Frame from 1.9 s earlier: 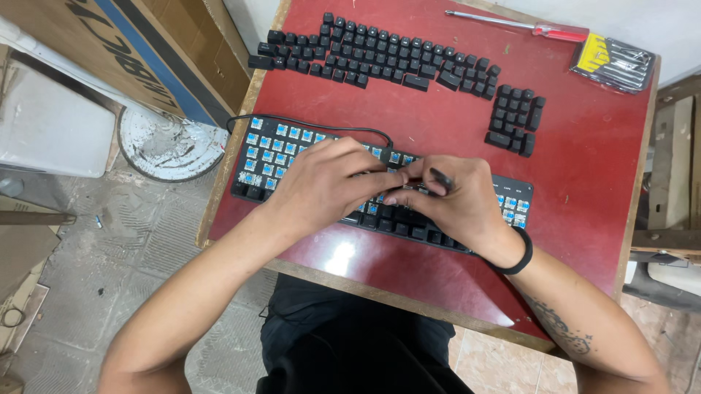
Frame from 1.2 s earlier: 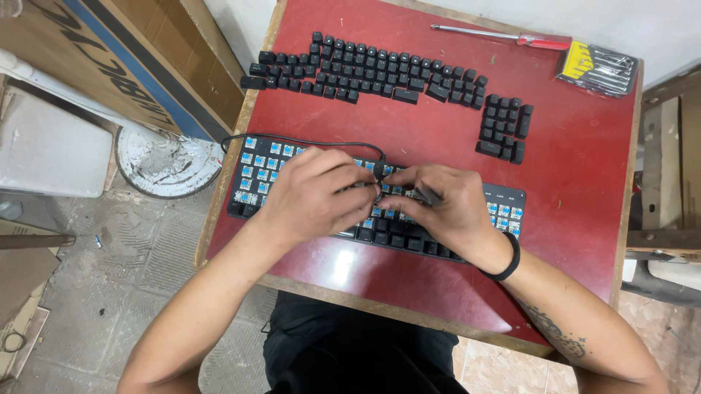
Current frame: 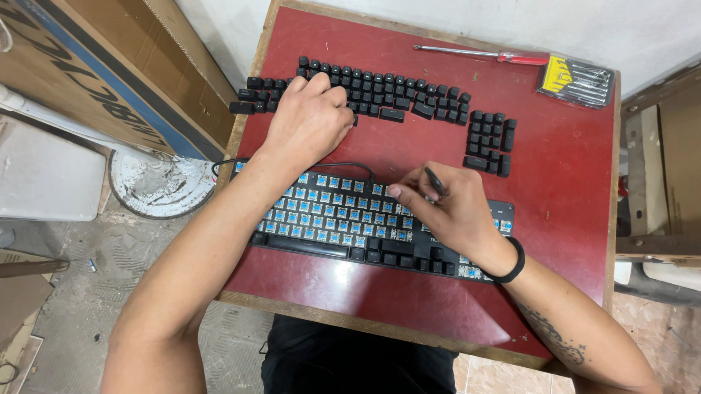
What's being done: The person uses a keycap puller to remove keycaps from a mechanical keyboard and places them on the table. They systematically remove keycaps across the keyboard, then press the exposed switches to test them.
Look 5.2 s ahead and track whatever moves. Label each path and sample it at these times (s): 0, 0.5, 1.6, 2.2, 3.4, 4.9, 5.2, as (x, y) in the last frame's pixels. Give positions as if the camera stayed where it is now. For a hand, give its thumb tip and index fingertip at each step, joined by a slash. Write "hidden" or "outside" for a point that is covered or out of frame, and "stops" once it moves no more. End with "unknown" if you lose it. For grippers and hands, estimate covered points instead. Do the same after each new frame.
black-handled wire keycap puller: (434, 181) (423, 162) (384, 234) (408, 218) (441, 228) (413, 199) (407, 203)
small black keycap: hidden (369, 244) hidden (371, 243) hidden hidden (383, 214)
blue keyboard switch: hidden hidden hidden hidden hidden (355, 219) (378, 213)
left hand: (349, 114)/(340, 121) (351, 150)/(344, 150) (367, 261)/(358, 253) (369, 261)/(359, 252) (359, 215)/(349, 218) (359, 216)/(359, 212) (376, 212)/(373, 216)
right hand: (391, 185)/(430, 203) (417, 171)/(401, 196) (371, 242)/(369, 242) (388, 228)/(378, 225) (415, 226)/(404, 223) (387, 218)/(381, 203) (382, 222)/(377, 207)

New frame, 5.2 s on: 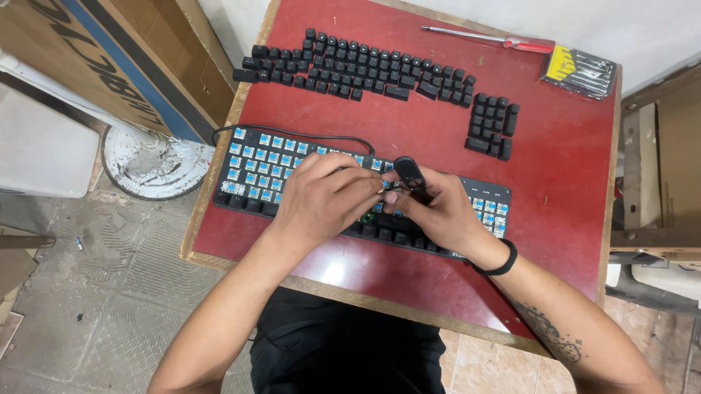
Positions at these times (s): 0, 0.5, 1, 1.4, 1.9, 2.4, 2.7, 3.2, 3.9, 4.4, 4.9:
black-handled wire keycap puller: (410, 178) (417, 170) (420, 165) (423, 164) (420, 164) (418, 165) (419, 165) (412, 173) (422, 160) (417, 168) (415, 169)
small black keycap: (386, 186) (393, 180) hidden hidden hidden hidden hidden (395, 190) (378, 139) (369, 111) hidden
blue keyboard switch: (380, 186) (387, 179) (371, 119) hidden hidden hidden hidden hidden (372, 218) stops
left hand: (379, 181)/(375, 186) (388, 179)/(373, 181) (365, 124)/(362, 117) (374, 216)/(377, 210) (371, 219)/(365, 220) (366, 217)/(361, 218) (369, 217)/(360, 203) (380, 192)/(383, 187) (379, 154)/(375, 157) (367, 106)/(360, 109) (369, 95)/(356, 103)
right hand: (383, 196)/(379, 181) (388, 189)/(390, 174) (396, 185)/(398, 171) (398, 186)/(403, 177) (394, 184)/(398, 176) (394, 185)/(398, 178) (393, 186)/(398, 178) (384, 202)/(392, 180) (388, 195)/(399, 160) (388, 200)/(395, 173) (388, 198)/(395, 174)

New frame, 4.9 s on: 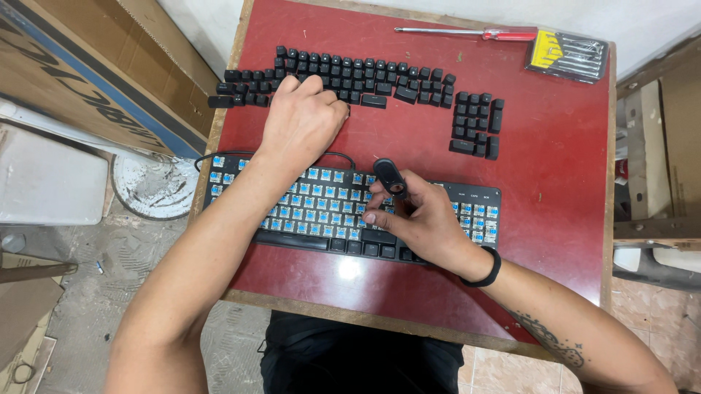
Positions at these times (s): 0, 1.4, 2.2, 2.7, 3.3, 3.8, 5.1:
black-handled wire keycap puller: (391, 181) (390, 236) (391, 238) (393, 233) (422, 186) (417, 190) (458, 156)
long black keycap: (378, 236) hidden hidden hidden (368, 136) (372, 116) (366, 113)
left hand: (344, 106)/(332, 114) (364, 247)/(358, 232) (365, 242)/(356, 231) (366, 236)/(354, 228) (355, 133)/(345, 126) (354, 111)/(349, 115) (193, 200)/(203, 186)
right hand: (366, 213)/(372, 188) (395, 255)/(400, 225) (400, 248)/(405, 233) (397, 246)/(400, 225) (413, 202)/(414, 196) (410, 204)/(412, 197) (445, 179)/(436, 179)

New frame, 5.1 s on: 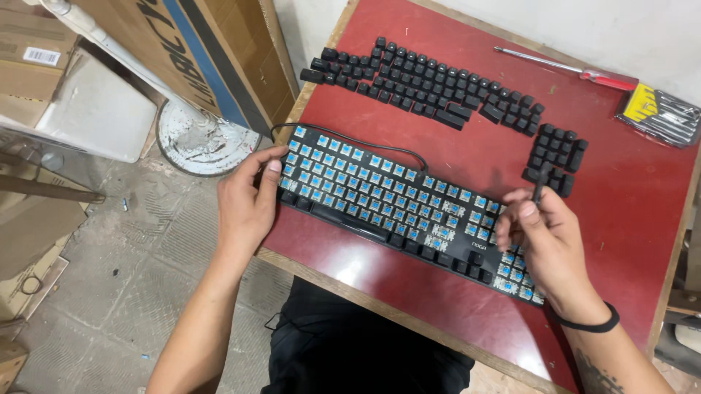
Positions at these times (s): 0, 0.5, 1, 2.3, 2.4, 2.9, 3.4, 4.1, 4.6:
black-handled wire keycap puller: (541, 184) (611, 205) (466, 188) (283, 187) (285, 186) (303, 176) (325, 171) (327, 223) (335, 230)
left hand: (276, 163)/(285, 152) (273, 167)/(282, 159) (279, 171)/(289, 165) (266, 186)/(277, 180) (266, 188)/(277, 182) (270, 190)/(281, 182) (279, 201)/(285, 180) (282, 210)/(289, 195) (283, 208)/(289, 194)
right hand: (523, 203)/(508, 201) (617, 211)/(567, 236) (432, 202)/(422, 211) (273, 201)/(275, 202) (276, 199)/(280, 202) (287, 192)/(276, 190) (300, 184)/(291, 180) (289, 214)/(282, 212) (291, 216)/(285, 212)

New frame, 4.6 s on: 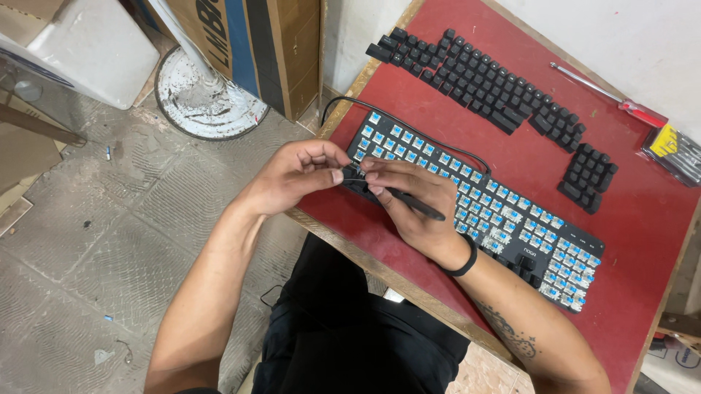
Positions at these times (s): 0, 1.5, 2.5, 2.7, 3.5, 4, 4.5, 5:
black-handled wire keycap puller: (414, 204) (430, 138) (431, 143) (428, 145) (420, 148) (417, 152) (435, 149) (487, 159)
black modifier keycap: (350, 174) (384, 157) (385, 159) (385, 160) (381, 162) (382, 164) (385, 160) (370, 80)
left hand: (341, 177)/(347, 164) (340, 175)/(347, 168) (345, 180)/(341, 174) (342, 180)/(338, 174) (343, 174)/(334, 176) (340, 182)/(342, 164) (376, 167)/(382, 157) (362, 83)/(365, 73)
right hand: (369, 184)/(365, 178) (382, 165)/(419, 171) (382, 169)/(421, 174) (381, 170)/(418, 176) (378, 169)/(418, 177) (381, 176)/(402, 175) (390, 176)/(423, 182) (439, 177)/(473, 187)

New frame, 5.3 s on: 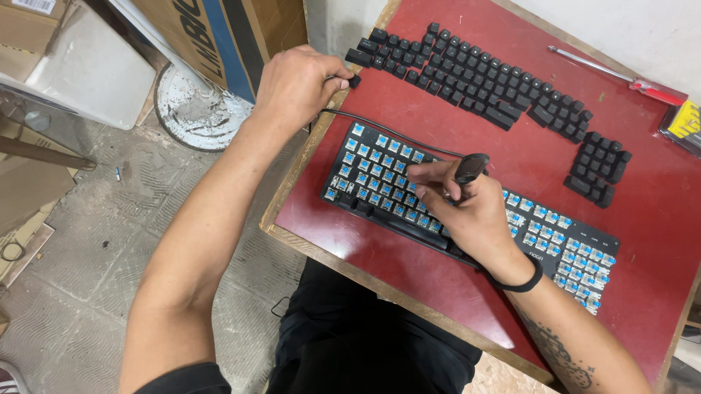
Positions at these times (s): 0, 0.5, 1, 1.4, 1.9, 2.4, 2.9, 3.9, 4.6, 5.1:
black-handled wire keycap puller: (470, 170) (463, 174) (461, 174) (461, 174) (477, 154) (388, 181) (368, 181) (406, 167) (417, 241) (430, 250)
left hand: (345, 83)/(347, 75) (346, 78)/(348, 76) (352, 75)/(352, 73) (351, 74)/(353, 73) (337, 123)/(339, 118) (338, 207)/(335, 200) (335, 204)/(332, 204) (342, 208)/(338, 186) (346, 215)/(353, 186) (343, 201)/(345, 169)
right hand: (423, 189)/(457, 201) (420, 191)/(456, 203) (420, 191)/(458, 201) (420, 190)/(458, 202) (455, 173)/(424, 185) (363, 194)/(356, 189) (349, 194)/(343, 188) (374, 186)/(361, 182) (373, 226)/(364, 222) (387, 233)/(374, 231)

